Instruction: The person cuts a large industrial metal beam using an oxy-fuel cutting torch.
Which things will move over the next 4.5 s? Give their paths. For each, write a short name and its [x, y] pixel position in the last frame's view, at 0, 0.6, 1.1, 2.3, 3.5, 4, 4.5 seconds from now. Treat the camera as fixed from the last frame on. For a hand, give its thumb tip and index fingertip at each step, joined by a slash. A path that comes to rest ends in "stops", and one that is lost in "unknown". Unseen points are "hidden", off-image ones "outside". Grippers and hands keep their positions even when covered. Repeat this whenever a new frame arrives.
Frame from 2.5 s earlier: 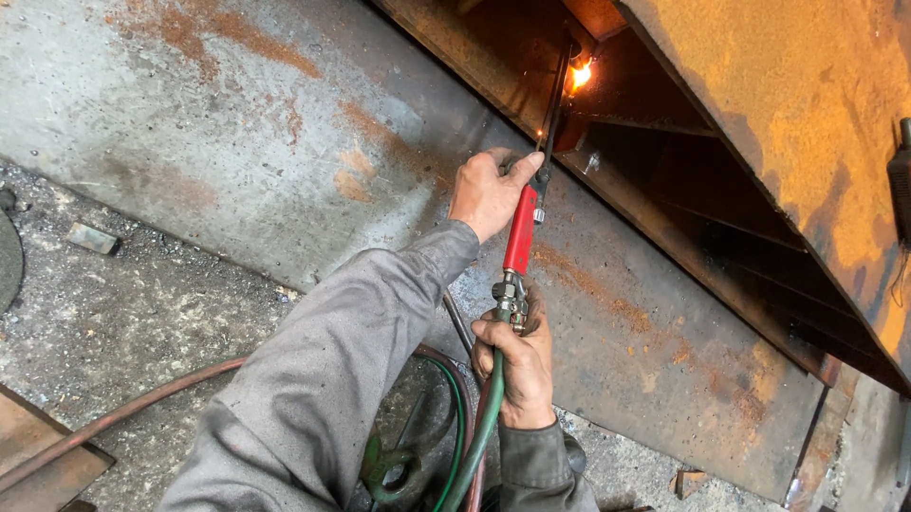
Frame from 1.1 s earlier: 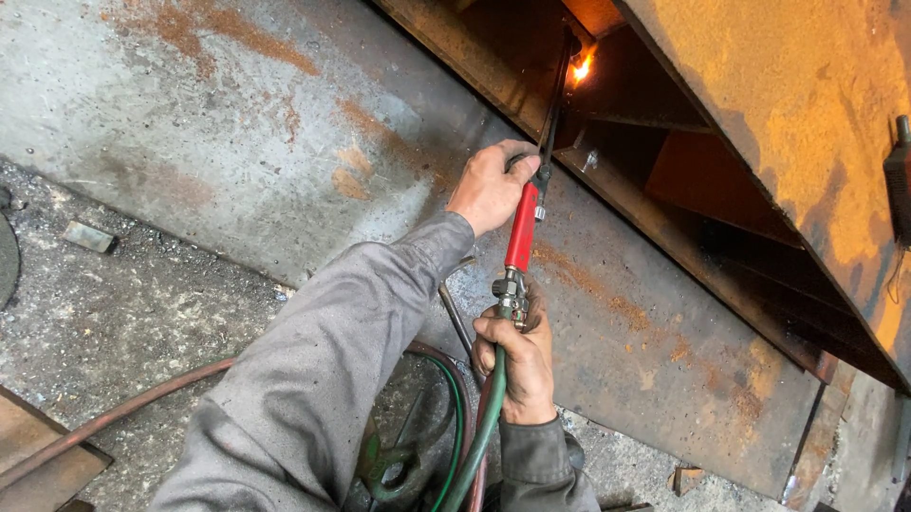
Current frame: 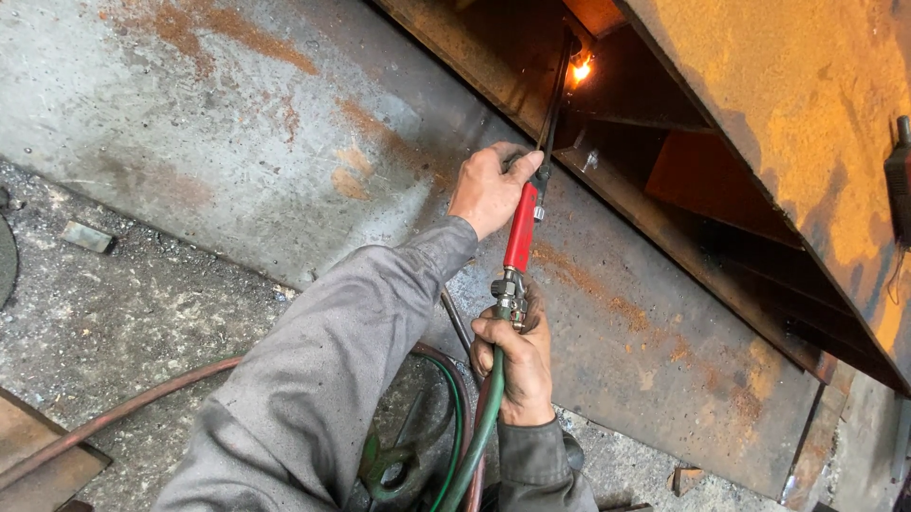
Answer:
left hand: [538, 155]/[526, 158] [539, 154]/[523, 158] [538, 156]/[520, 159] [532, 159]/[513, 162] [528, 161]/[510, 165] stops

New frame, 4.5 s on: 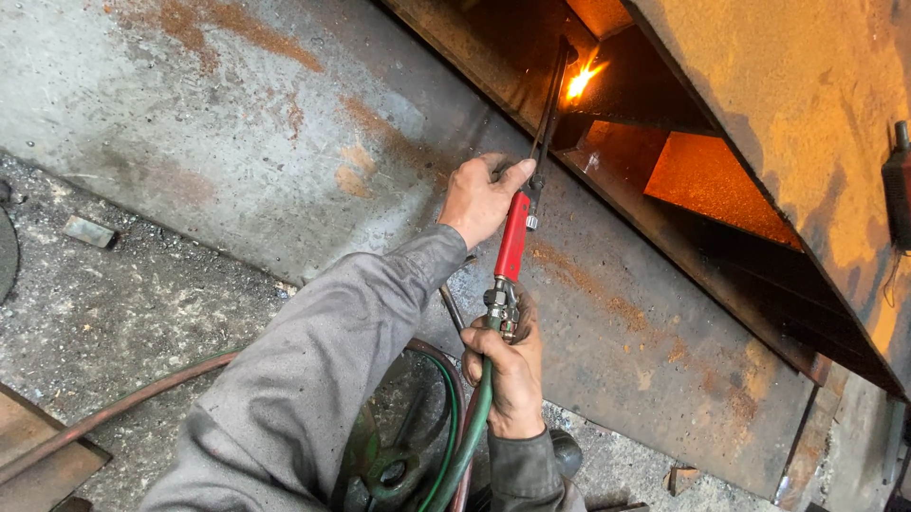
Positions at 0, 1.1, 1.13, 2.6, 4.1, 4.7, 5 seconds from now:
right hand: [471, 335]/[498, 285] [469, 335]/[496, 288] [469, 335]/[495, 290] [463, 342]/[489, 293] [461, 343]/[480, 315] [461, 345]/[491, 295] [461, 345]/[492, 292]

